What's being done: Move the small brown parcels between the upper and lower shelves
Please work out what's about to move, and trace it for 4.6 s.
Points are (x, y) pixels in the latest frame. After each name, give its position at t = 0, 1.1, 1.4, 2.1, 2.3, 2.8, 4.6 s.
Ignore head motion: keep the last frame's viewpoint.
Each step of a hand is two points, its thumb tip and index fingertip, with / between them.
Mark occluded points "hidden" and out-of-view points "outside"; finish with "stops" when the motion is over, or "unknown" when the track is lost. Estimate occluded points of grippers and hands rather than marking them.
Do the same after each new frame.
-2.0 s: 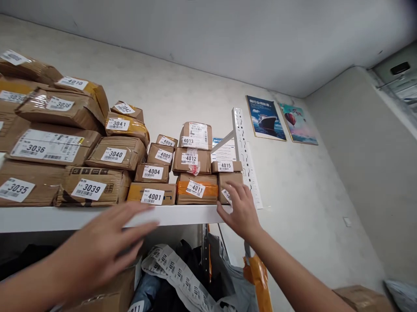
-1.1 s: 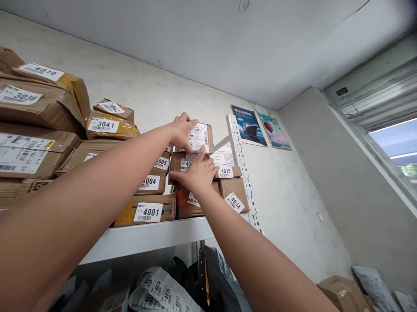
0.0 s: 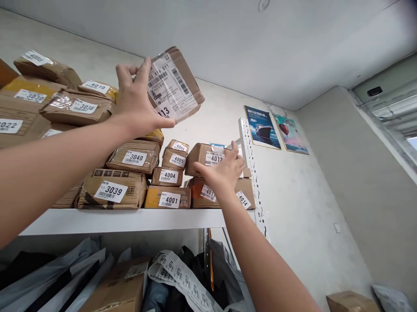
small brown parcel with large shipping label: (172, 86) (166, 91) (162, 97) (197, 145) (199, 143) (207, 148) hidden
brown parcel with white tape strip: (212, 161) (216, 195) (218, 198) (220, 202) (220, 202) (220, 206) (40, 299)
white number sticker 4012: (214, 159) (216, 228) (220, 233) (221, 236) (220, 236) (221, 237) outside
white number sticker 4013: (163, 112) (157, 124) (151, 137) (179, 167) (181, 165) (186, 170) hidden
left hand: (175, 122)/(152, 58) (172, 131)/(141, 65) (167, 145)/(141, 61) (187, 174)/(191, 113) (189, 174)/(193, 111) (192, 172)/(207, 126) unknown
right hand: (197, 163)/(233, 144) (196, 220)/(232, 208) (197, 223)/(234, 212) (199, 224)/(234, 216) (198, 225)/(234, 217) (199, 225)/(234, 218) outside/(63, 285)

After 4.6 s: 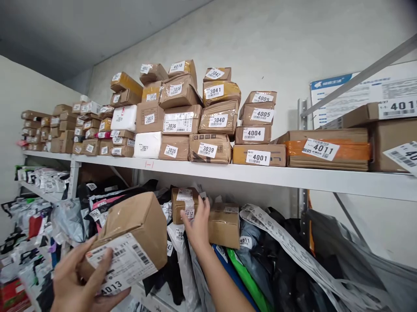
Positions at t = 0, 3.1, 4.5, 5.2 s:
small brown parcel with large shipping label: (127, 243) hidden (151, 190) (151, 190)
left hand: (123, 271)/(114, 250) (123, 204)/(128, 206) (183, 204)/(177, 187) (184, 202)/(179, 186)

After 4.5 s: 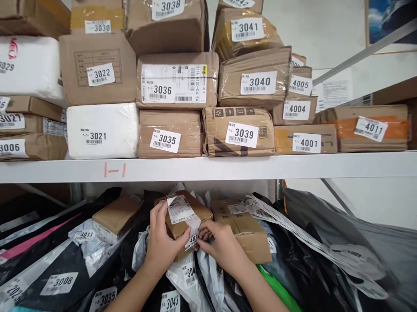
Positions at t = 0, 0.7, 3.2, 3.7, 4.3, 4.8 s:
brown parcel with white tape strip: (185, 218) (189, 222) (184, 214) (230, 222) stops
white number sticker 4012: (192, 240) hidden outside hidden hidden hidden
left hand: (184, 223)/(170, 199) (187, 221)/(173, 197) (178, 245)/(178, 231) unknown
right hand: (203, 239)/(198, 239) (194, 293)/(192, 301) outside (260, 297)/(258, 284) outside outside

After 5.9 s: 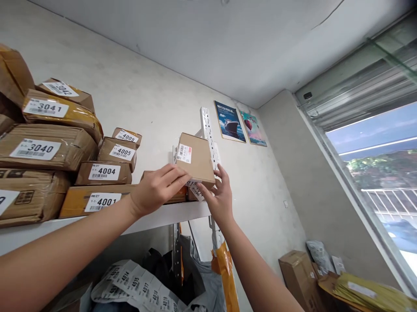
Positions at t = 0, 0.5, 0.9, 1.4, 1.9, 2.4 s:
flat brown parcel labelled 4015: (195, 159) (194, 169) (193, 171) (193, 173) (193, 173) (192, 167)
left hand: (182, 181)/(191, 175) (181, 192)/(190, 188) (181, 194)/(190, 189) (182, 196)/(191, 190) (181, 189)/(191, 183) (180, 176)/(189, 169)
right hand: (199, 184)/(216, 164) (198, 195)/(206, 179) (198, 196)/(205, 180) (199, 196)/(207, 180) (216, 187)/(216, 175) (227, 182)/(220, 181)

